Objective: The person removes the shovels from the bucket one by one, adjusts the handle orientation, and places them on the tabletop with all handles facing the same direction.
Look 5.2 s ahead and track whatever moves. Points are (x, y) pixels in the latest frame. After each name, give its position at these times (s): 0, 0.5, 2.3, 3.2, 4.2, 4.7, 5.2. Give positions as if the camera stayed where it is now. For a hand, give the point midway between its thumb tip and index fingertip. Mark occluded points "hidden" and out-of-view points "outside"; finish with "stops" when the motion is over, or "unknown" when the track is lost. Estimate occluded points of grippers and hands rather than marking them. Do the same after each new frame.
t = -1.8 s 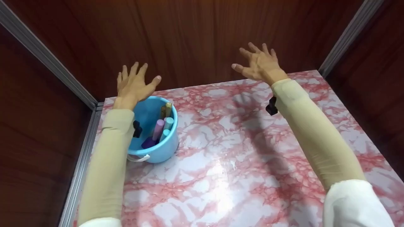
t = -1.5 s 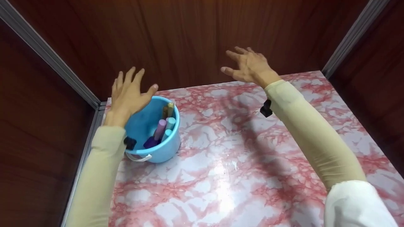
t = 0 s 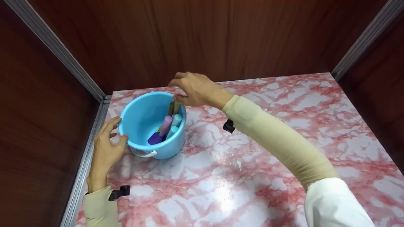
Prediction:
purple shovel with pink handle: (163, 130) (163, 130) (166, 121) (149, 125) (163, 111) (175, 110) (188, 111)
left hand: (128, 124) (138, 129) stops
right hand: (175, 91) (163, 107) (164, 132) (166, 115) (178, 117) (189, 120) (198, 121)

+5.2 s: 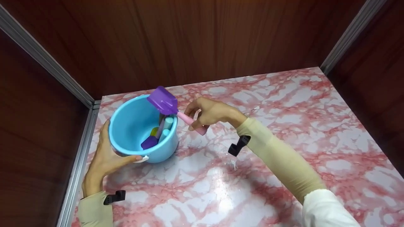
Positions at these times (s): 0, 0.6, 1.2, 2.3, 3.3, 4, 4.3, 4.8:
purple shovel with pink handle: (179, 114) (187, 113) (192, 117) (191, 134) (194, 140) stops
right hand: (190, 123) (194, 125) (195, 129) (194, 142) (194, 145) (194, 148) stops

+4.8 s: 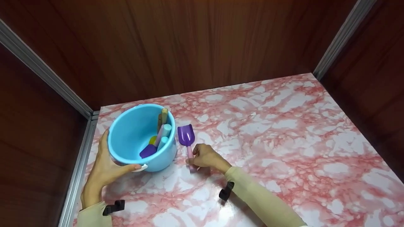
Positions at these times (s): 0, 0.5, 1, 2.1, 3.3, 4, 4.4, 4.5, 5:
purple shovel with pink handle: (157, 144) (157, 144) (157, 144) (157, 144) (144, 154) (154, 136) (152, 132) (152, 131) (148, 134)
right hand: (193, 157) (196, 150) (192, 124) (154, 134) (156, 146) (152, 140) (151, 135) (152, 133) (155, 126)

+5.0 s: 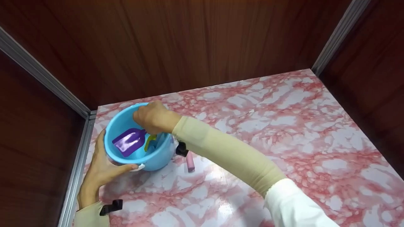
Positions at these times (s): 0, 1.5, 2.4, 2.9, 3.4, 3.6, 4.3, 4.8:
purple shovel with pink handle: (143, 133) (165, 116) (183, 116) (190, 121) (196, 131) (198, 134) (203, 140) (203, 141)
right hand: (151, 125) (171, 119) (187, 118) (192, 122) (199, 133) (201, 136) (206, 141) (206, 141)

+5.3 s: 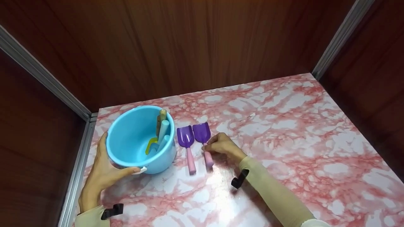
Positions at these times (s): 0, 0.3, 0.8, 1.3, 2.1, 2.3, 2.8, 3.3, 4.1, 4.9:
purple shovel with pink handle: (205, 146) (205, 146) (206, 146) (203, 132) stops
light blue shovel: (162, 134) (162, 134) (162, 134) (162, 134) (162, 134) (162, 134) (162, 134) (162, 134) (157, 138) (154, 138)
right hand: (208, 146) (210, 148) (210, 148) (203, 118) (152, 110) (153, 117) (159, 130) (157, 139) (157, 140) (151, 129)

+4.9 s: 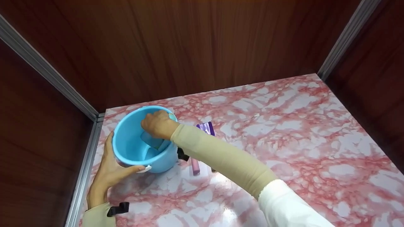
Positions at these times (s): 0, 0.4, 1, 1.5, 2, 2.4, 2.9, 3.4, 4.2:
light blue shovel: (158, 134) (150, 128) (159, 114) (176, 109) (187, 115) (198, 119) (211, 122) (221, 126) (226, 137)
right hand: (156, 129) (151, 123) (160, 113) (177, 110) (191, 111) (202, 115) (215, 120) (224, 125) (229, 135)

